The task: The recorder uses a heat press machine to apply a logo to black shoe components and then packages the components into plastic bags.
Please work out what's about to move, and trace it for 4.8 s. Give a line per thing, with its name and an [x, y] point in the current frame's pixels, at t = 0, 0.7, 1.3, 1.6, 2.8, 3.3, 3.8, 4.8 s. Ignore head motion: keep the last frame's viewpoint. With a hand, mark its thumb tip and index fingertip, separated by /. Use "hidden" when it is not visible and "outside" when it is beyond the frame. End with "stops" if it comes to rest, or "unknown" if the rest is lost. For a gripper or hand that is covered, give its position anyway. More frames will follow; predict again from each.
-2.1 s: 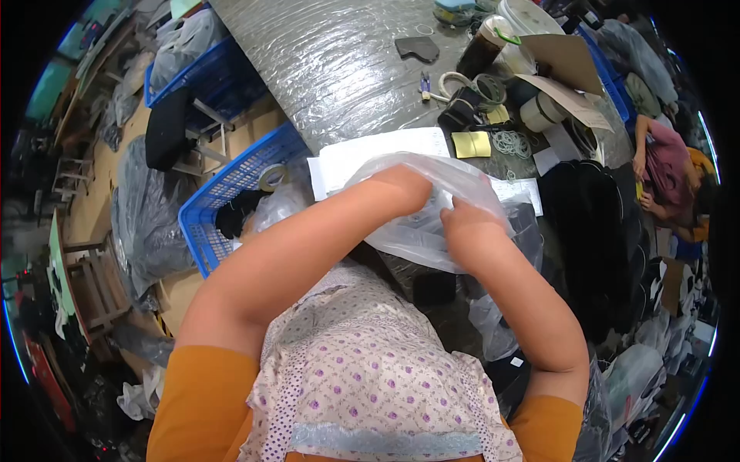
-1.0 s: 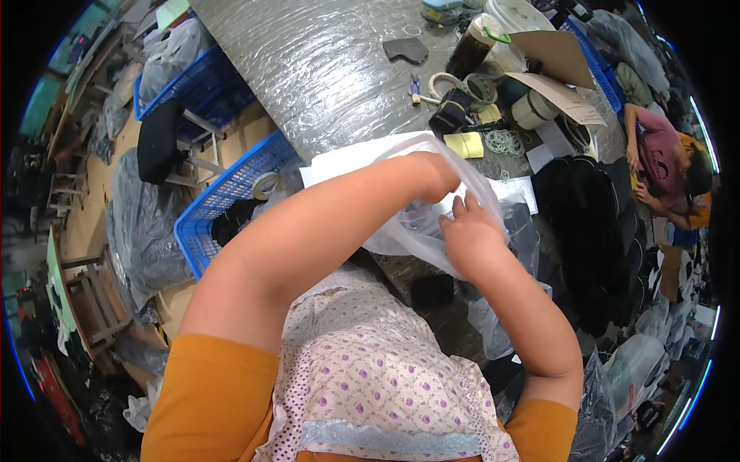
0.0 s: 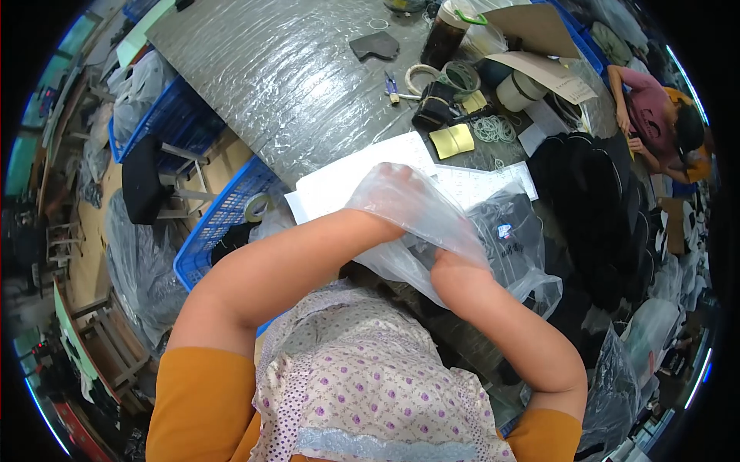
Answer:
large translucent white plastic bag: [414, 225] [418, 227] [426, 221] [410, 222] [403, 240] [388, 265] stops
small clear packet of black labels: hidden hidden hidden hidden hidden [421, 233] [421, 232] [468, 269]
left hand: [410, 210]/[411, 200] [423, 217]/[426, 207] [453, 224]/[457, 214] [426, 211]/[429, 200] [408, 220]/[411, 208] [395, 232]/[403, 218] [399, 233]/[403, 223] [435, 276]/[433, 265]
right hand: [449, 274]/[446, 268] [441, 270]/[433, 249] [449, 269]/[449, 261] [439, 271]/[440, 259] [429, 305]/[425, 290] [425, 259]/[416, 224] [444, 235]/[415, 234] [505, 233]/[493, 236]

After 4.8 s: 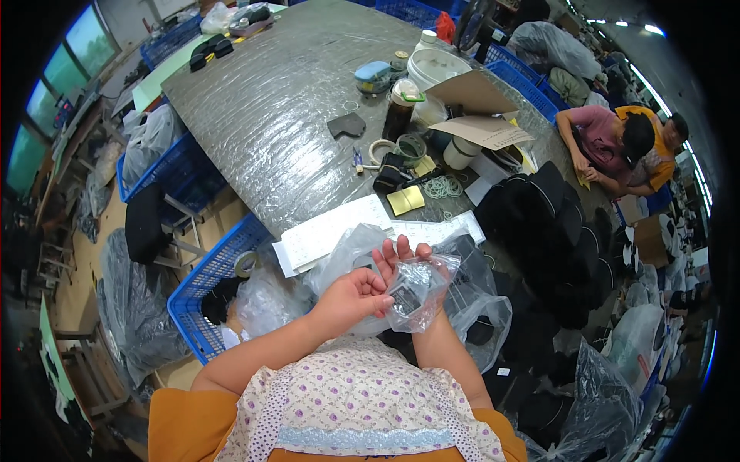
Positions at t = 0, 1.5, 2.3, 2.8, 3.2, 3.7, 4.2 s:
large translucent white plastic bag: [353, 266] [378, 236] [385, 299] [379, 312] [380, 321] [381, 318] [384, 285]
small clear packet of black labels: [414, 291] [413, 267] [398, 266] [391, 265] [391, 265] [393, 268] hidden
left hand: [387, 297]/[385, 290] [391, 194]/[408, 185] [363, 290]/[383, 273] [346, 324]/[365, 313] [342, 327]/[356, 321] [379, 261]/[380, 257] [373, 285]/[384, 267]
right hand: [440, 258]/[428, 259] [409, 253]/[391, 247] [386, 317]/[391, 306] [394, 316]/[391, 311] [393, 334]/[392, 323] [395, 332]/[396, 319] [388, 281]/[389, 270]

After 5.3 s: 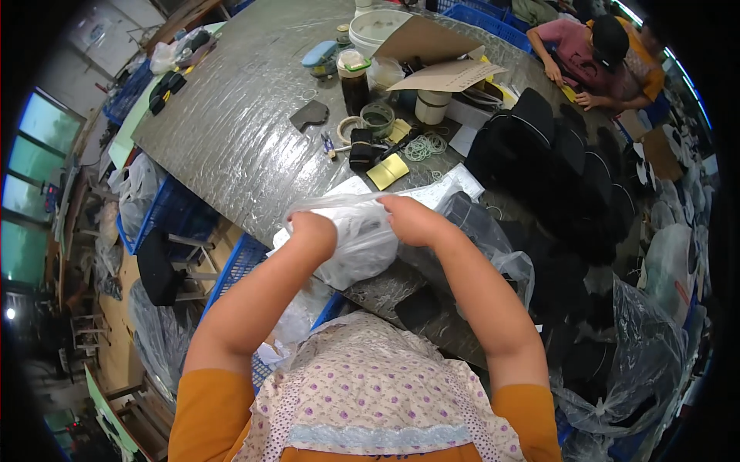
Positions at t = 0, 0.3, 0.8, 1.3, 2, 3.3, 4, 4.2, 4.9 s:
large translucent white plastic bag: [356, 239] [372, 252] [362, 243] [351, 238] [351, 237] [371, 253] [369, 241] stops
left hand: [340, 238]/[332, 227] [376, 253]/[363, 226] [354, 255]/[350, 225] [335, 206]/[331, 208] [332, 192]/[326, 200] [358, 245]/[358, 240] [357, 202]/[355, 203] [355, 194]/[354, 195] [354, 197]/[354, 197]
right hand: [390, 219]/[378, 205] [387, 220]/[369, 200] [382, 222]/[361, 204] [379, 236]/[375, 232] [376, 227]/[377, 225] [395, 257]/[396, 254] [392, 241]/[398, 224] [390, 234]/[396, 219] [393, 223]/[396, 212]

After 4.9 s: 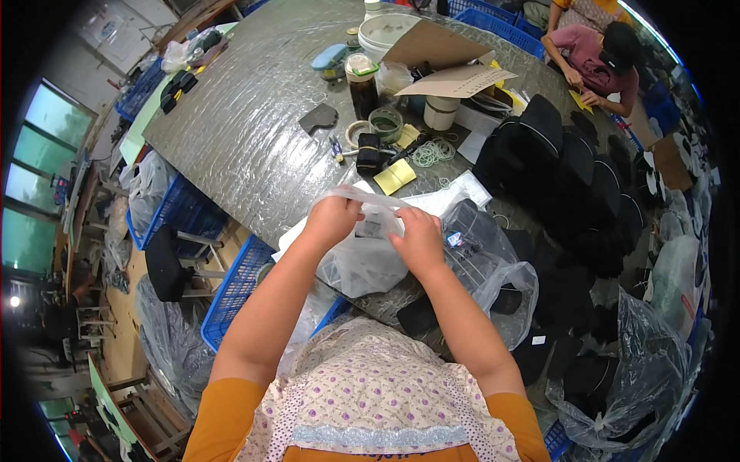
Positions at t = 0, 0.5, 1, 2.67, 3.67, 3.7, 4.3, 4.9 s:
large translucent white plastic bag: [368, 245] [376, 254] [373, 249] [377, 253] [381, 253] [381, 253] [381, 248] [390, 243]
left hand: [358, 202]/[358, 202] [377, 232]/[375, 225] [385, 245]/[384, 233] [379, 245]/[384, 229] [382, 244]/[381, 241] [384, 246]/[385, 243] [381, 271]/[386, 242] [391, 291]/[399, 266]
right hand: [396, 229]/[400, 218] [411, 248]/[410, 244] [402, 268]/[397, 261] [404, 259]/[403, 253] [407, 254]/[413, 260] [404, 254]/[411, 259] [430, 248]/[417, 245] [467, 266]/[456, 260]

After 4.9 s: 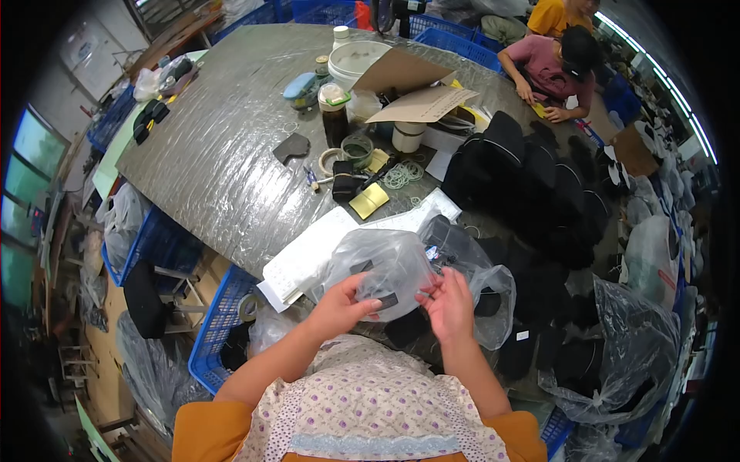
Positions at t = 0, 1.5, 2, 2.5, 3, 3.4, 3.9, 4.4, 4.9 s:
large translucent white plastic bag: [372, 263] [366, 278] [366, 269] [362, 280] [358, 278] [353, 278] [362, 276] stops
small clear zip bag with a dark label: [395, 289] [419, 303] [411, 310] [384, 299] [380, 298] [375, 297] [368, 295] [396, 295] [392, 297]
left hand: [378, 308]/[383, 284] [375, 283]/[379, 273] [370, 268]/[373, 261] [351, 324]/[359, 312] [337, 311]/[337, 307] [339, 285]/[342, 278] [356, 280]/[370, 278] [377, 308]/[383, 287] [371, 294]/[371, 281]
right hand: [446, 276]/[435, 272] [410, 315]/[410, 290] [407, 320]/[396, 301] [370, 276]/[367, 261] [363, 268]/[370, 256] [361, 281]/[365, 269] [379, 311]/[384, 289] [420, 289]/[416, 286] [416, 291]/[416, 285]

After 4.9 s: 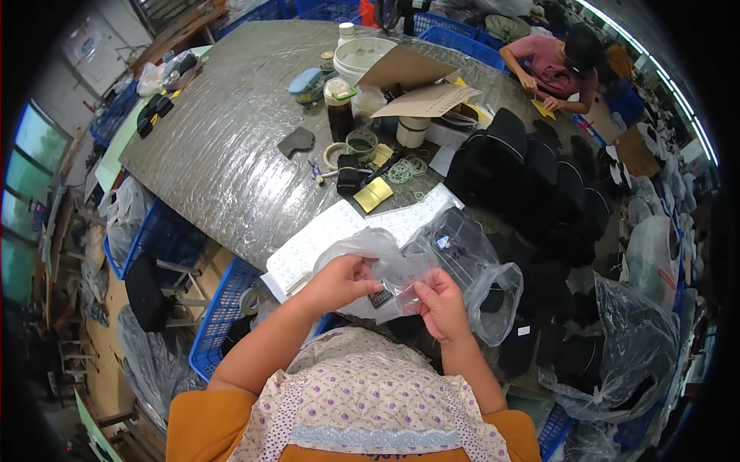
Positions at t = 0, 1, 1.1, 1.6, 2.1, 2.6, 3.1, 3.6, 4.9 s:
small clear zip bag with a dark label: [395, 289] [408, 300] [401, 307] [413, 293] [423, 243] [423, 246] [429, 253] [426, 254] [442, 265]
left hand: [375, 286]/[376, 274] [406, 311]/[396, 308] [402, 306]/[389, 307] [396, 293]/[407, 290] [409, 241]/[430, 236] [421, 239]/[421, 237] [424, 255]/[416, 244] [420, 257]/[414, 251] [434, 255]/[429, 253]
right hand: [419, 284]/[419, 278] [413, 299]/[406, 301] [412, 303]/[406, 307] [420, 289]/[416, 294] [441, 259]/[434, 238] [438, 257]/[442, 240] [438, 260]/[440, 244] [432, 260]/[435, 245] [441, 268]/[446, 254]

